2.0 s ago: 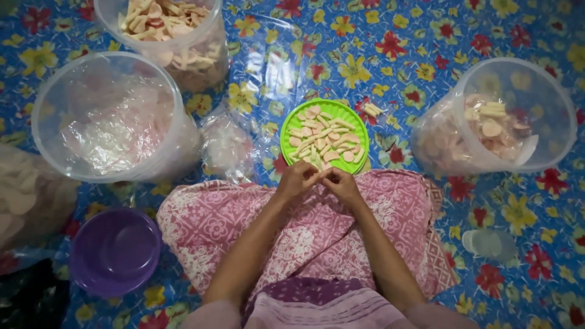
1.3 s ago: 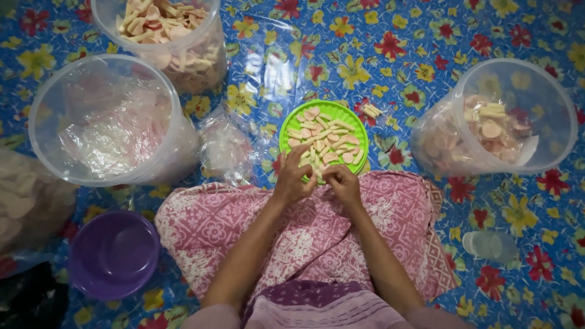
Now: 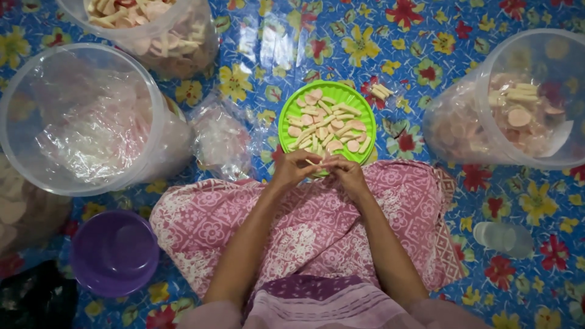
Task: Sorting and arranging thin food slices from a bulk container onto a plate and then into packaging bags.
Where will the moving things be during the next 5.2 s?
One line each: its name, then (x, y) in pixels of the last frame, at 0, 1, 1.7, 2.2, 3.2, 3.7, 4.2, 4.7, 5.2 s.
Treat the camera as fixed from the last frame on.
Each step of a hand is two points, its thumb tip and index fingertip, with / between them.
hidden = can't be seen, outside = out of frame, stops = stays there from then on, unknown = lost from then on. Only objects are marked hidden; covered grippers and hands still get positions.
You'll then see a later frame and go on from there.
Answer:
small clear plastic bag: (317, 170) (259, 139) (290, 154) (304, 158) (306, 159) (310, 160) (312, 160) (294, 150) (294, 152)
left hand: (319, 172)/(320, 161) (260, 144)/(254, 138) (283, 152)/(281, 144) (294, 160)/(293, 153) (296, 163)/(296, 156) (305, 167)/(310, 150) (313, 166)/(313, 149) (292, 150)/(289, 136) (295, 157)/(292, 142)
right hand: (327, 170)/(321, 165) (319, 137)/(315, 126) (324, 149)/(327, 143) (324, 160)/(328, 154) (323, 160)/(328, 154) (316, 166)/(318, 154) (313, 167)/(321, 147) (314, 167)/(316, 158) (313, 169)/(316, 163)

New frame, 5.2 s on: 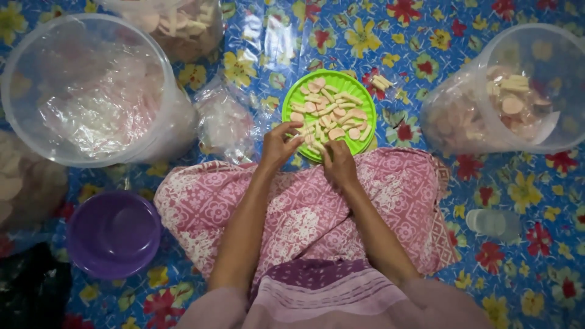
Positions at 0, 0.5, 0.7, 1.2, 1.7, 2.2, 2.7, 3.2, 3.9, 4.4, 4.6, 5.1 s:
small clear plastic bag: (303, 136) (312, 143) (311, 142) (315, 147) (314, 147) (316, 147) (302, 133) (308, 140) (312, 147) stops
left hand: (305, 141)/(303, 125) (307, 147)/(309, 132) (309, 150)/(310, 125) (312, 152)/(314, 136) (316, 154)/(315, 139) (313, 149)/(314, 142) (296, 133)/(293, 126) (302, 146)/(301, 138) (305, 151)/(308, 141) (312, 149)/(311, 141) stops
right hand: (321, 154)/(324, 148) (324, 147)/(326, 142) (325, 147)/(326, 142) (325, 146)/(327, 140) (321, 148)/(324, 140) (326, 142)/(328, 139) (313, 160)/(314, 149) (320, 149)/(323, 142) (319, 147)/(321, 141) (317, 149)/(325, 134) (317, 148)/(324, 133) (313, 148)/(315, 145)

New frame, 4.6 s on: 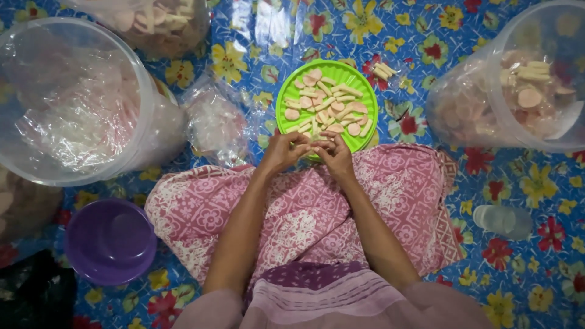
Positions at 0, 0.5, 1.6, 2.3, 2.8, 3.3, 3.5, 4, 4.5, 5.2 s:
small clear plastic bag: (312, 145) (310, 147) (311, 152) (386, 87) stops
small clear plastic bag: hidden hidden hidden hidden (216, 136) (234, 142) (268, 145) (299, 160) (297, 165) (306, 153)
left hand: (309, 151)/(309, 144) (308, 150)/(309, 140) (302, 140)/(303, 145) (196, 134)/(190, 127) (217, 136)/(207, 130) (216, 120)/(217, 119) (250, 124)/(251, 121) (290, 140)/(291, 136) (289, 142)/(291, 139) (235, 126)/(216, 109)
right hand: (314, 149)/(321, 134) (310, 149)/(312, 146) (312, 155)/(312, 154) (395, 107)/(398, 102) (366, 126)/(368, 119) (353, 133)/(354, 125) (334, 145)/(332, 135) (316, 159)/(312, 146) (315, 164)/(313, 161) (319, 158)/(321, 156)

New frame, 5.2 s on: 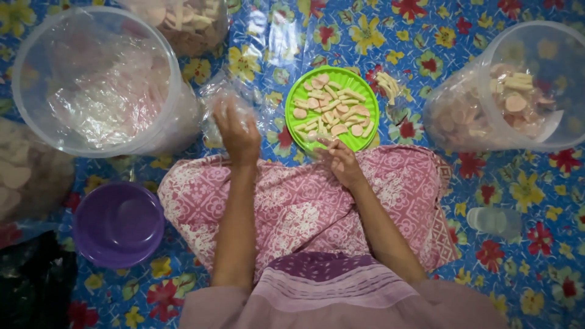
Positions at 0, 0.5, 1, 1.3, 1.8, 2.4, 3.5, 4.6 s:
small clear plastic bag: (316, 143) (316, 146) (315, 149) (315, 146) (310, 145) (318, 156) (323, 146) (323, 137)
left hand: (249, 113)/(232, 95) (307, 137)/(309, 132) (304, 147)/(309, 139) (309, 138)/(310, 125) (291, 130)/(290, 119) (320, 149)/(318, 149) (320, 146)/(315, 145) (320, 143)/(318, 129)
right hand: (329, 149)/(330, 148) (329, 142)/(323, 139) (328, 143)/(329, 141) (329, 142)/(327, 138) (329, 144)/(329, 141) (318, 157)/(319, 154) (331, 144)/(324, 143) (346, 130)/(350, 120)

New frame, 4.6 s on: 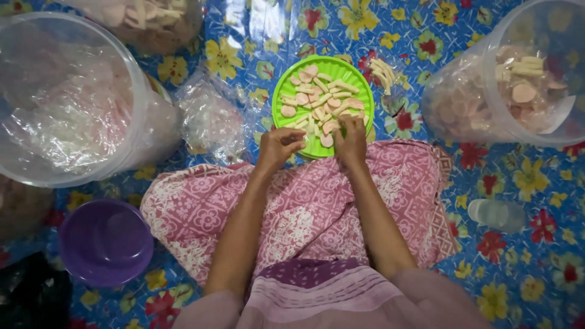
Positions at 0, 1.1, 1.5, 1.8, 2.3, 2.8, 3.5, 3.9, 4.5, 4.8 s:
small clear plastic bag: (309, 143) (311, 150) (310, 154) (312, 154) (297, 141) (298, 137) (305, 145) (308, 144) (308, 144) (307, 138)
pink oval food slice: (331, 126) (317, 144) hidden hidden hidden hidden hidden hidden hidden hidden
left hand: (306, 149)/(304, 134) (303, 153)/(306, 139) (309, 162)/(312, 144) (308, 155)/(310, 143) (290, 141)/(292, 130) (293, 141)/(295, 133) (298, 144)/(300, 137) (303, 144)/(304, 135) (307, 146)/(306, 132) (307, 147)/(303, 119)
right hand: (334, 132)/(338, 121) (322, 147)/(327, 142) (313, 155)/(317, 146) (313, 156)/(317, 150) (309, 149)/(308, 137) (308, 149)/(309, 144) (313, 145)/(310, 140) (312, 145)/(312, 139) (309, 149)/(314, 135) (313, 148)/(320, 133)

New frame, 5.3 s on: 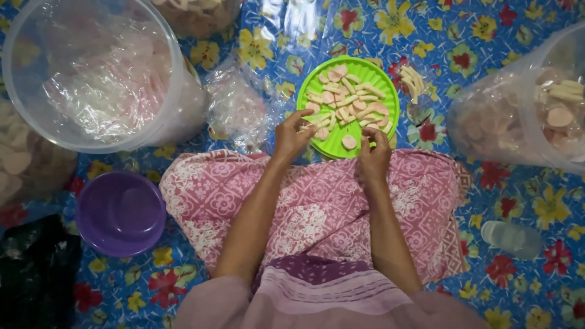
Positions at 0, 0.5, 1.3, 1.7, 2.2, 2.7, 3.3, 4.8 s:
small clear plastic bag: (319, 128) (320, 131) (324, 147) (328, 148) (327, 147) (331, 146) (326, 147) (414, 84)
pink round food slice: (349, 142) (344, 142) (331, 144) (330, 146) hidden hidden hidden hidden
left hand: (316, 132)/(313, 111) (320, 140)/(319, 119) (320, 148)/(326, 130) (324, 152)/(329, 133) (326, 150)/(329, 131) (327, 144)/(332, 130) (328, 144)/(326, 138) (291, 123)/(294, 116)
right hand: (361, 140)/(361, 132) (341, 150)/(345, 144) (336, 149)/(338, 141) (335, 147)/(338, 142) (330, 150)/(335, 140) (335, 143)/(337, 141) (327, 151)/(328, 145) (439, 98)/(432, 97)

